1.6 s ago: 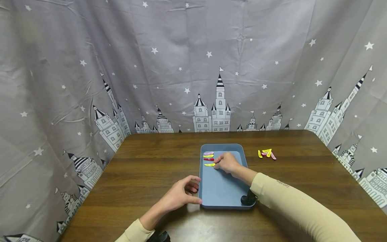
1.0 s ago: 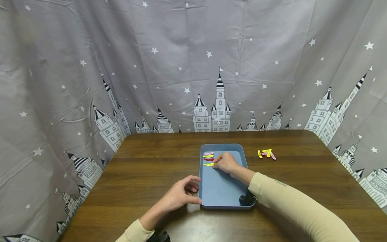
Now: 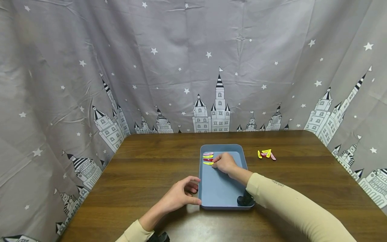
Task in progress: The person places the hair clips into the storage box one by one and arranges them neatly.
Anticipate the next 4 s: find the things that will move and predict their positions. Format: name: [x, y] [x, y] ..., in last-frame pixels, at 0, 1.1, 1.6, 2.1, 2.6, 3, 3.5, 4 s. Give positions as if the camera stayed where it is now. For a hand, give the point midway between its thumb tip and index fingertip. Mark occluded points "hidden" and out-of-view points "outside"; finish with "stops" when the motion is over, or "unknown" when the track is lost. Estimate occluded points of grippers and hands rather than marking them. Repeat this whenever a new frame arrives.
right hand: [205, 165] [205, 164] [206, 164] [207, 163] [213, 156] [221, 152] [233, 147] [247, 143]

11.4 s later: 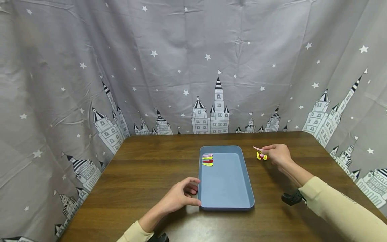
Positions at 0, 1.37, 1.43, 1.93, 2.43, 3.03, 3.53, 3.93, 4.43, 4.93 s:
pink hair clip: [258, 149] [241, 149] [240, 149] [232, 150] [225, 153] [218, 157] [213, 161] [211, 163] [210, 165] [209, 167]
right hand: [254, 150] [236, 149] [236, 150] [229, 151] [221, 154] [213, 158] [209, 161] [207, 164] [206, 166] [205, 168]

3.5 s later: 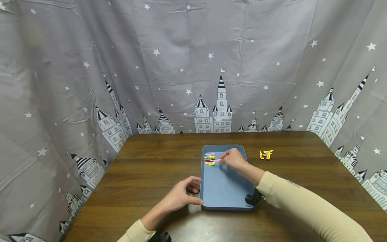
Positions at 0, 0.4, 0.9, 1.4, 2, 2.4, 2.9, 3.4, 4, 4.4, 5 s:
pink hair clip: [215, 160] [213, 162] [212, 164] [211, 167] stops
right hand: [212, 161] [209, 163] [209, 165] [208, 167] [208, 169] [208, 169] [207, 169] [207, 169] [207, 169] [207, 168] [211, 163]

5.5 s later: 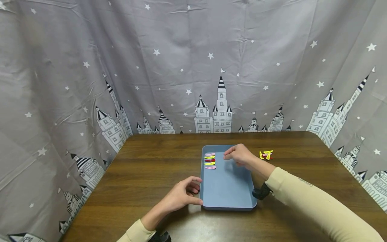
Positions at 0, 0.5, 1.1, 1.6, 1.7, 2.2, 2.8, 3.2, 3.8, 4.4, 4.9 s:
right hand: [217, 157] [225, 151] [236, 145] [246, 141] [248, 140] [257, 141] [265, 145] [266, 148] [265, 153] [264, 152] [260, 151]

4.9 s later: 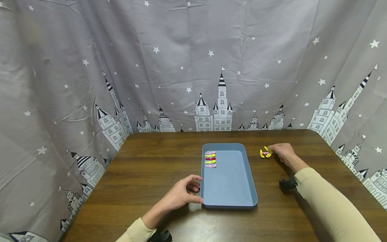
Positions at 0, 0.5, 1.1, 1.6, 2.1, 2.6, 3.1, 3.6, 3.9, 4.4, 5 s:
yellow hair clip: [267, 149] [267, 149] [268, 150] [268, 150] [269, 150] [269, 150] [270, 149] [269, 146] [267, 146] [264, 142] [257, 140]
right hand: [261, 149] [264, 149] [263, 151] [263, 151] [264, 151] [265, 151] [265, 150] [265, 147] [263, 146] [260, 143] [252, 141]

